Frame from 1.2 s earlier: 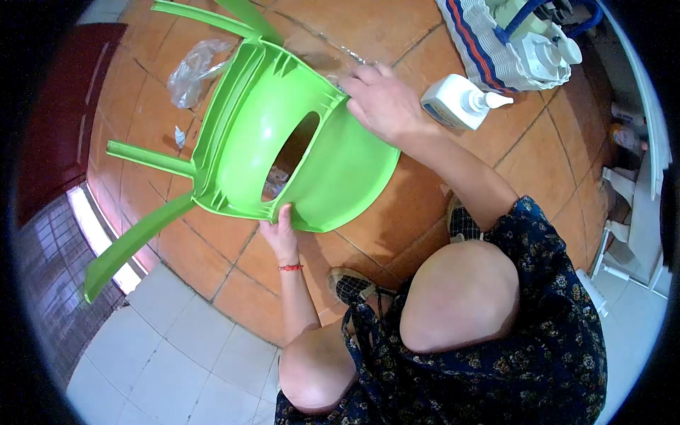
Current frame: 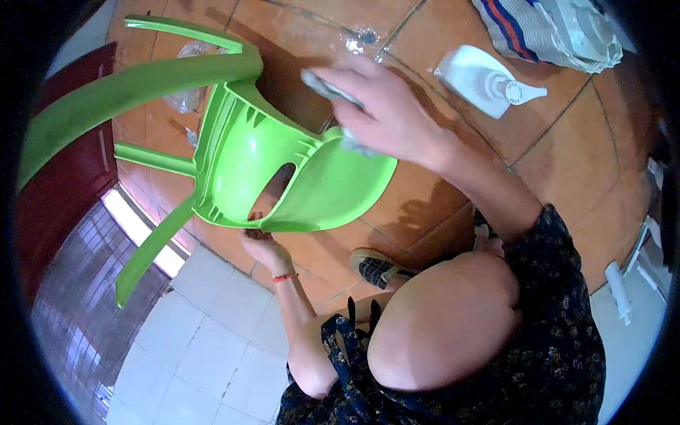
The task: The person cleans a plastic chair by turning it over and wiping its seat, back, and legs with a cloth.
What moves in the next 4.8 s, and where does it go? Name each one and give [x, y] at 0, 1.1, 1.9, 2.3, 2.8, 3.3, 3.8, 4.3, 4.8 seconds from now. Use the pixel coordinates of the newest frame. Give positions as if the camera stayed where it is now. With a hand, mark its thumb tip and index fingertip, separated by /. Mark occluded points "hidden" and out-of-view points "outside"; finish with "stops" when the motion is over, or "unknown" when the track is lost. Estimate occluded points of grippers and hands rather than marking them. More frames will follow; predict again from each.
green plastic chair: [255, 149] [245, 148] [248, 152] [246, 155] [236, 155] [240, 152] [237, 145] [227, 159] [234, 162]
grey-white cleaning cloth: [338, 106] [296, 130] [291, 143] [69, 131] [41, 177] [138, 104] [179, 61] hidden [176, 12]
left hand: [237, 228]/[247, 215] [206, 209]/[223, 199] [205, 208]/[222, 197] [210, 209]/[225, 197] [208, 213]/[224, 197] [217, 209]/[227, 195] [234, 200]/[240, 184] stops
right hand: [337, 114]/[308, 84] [270, 94]/[270, 92] [269, 110]/[269, 88] [93, 136]/[49, 103] unknown

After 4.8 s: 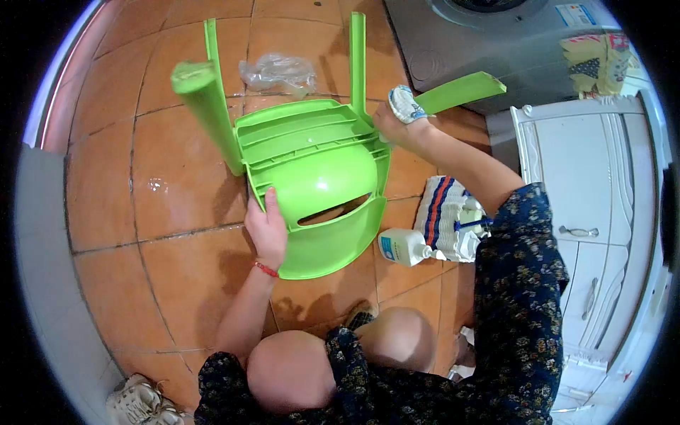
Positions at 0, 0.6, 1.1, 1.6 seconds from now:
green plastic chair: [317, 178] [307, 185] [307, 191] [308, 194]
grey-white cleaning cloth: [404, 106] [443, 138] [415, 151] [345, 78]
left hand: [267, 189]/[265, 187] [248, 173]/[246, 180] [245, 169]/[240, 181] [249, 174]/[245, 187]
right hand: [393, 123]/[396, 120] [414, 146]/[414, 140] [405, 150]/[399, 148] [325, 115]/[351, 64]

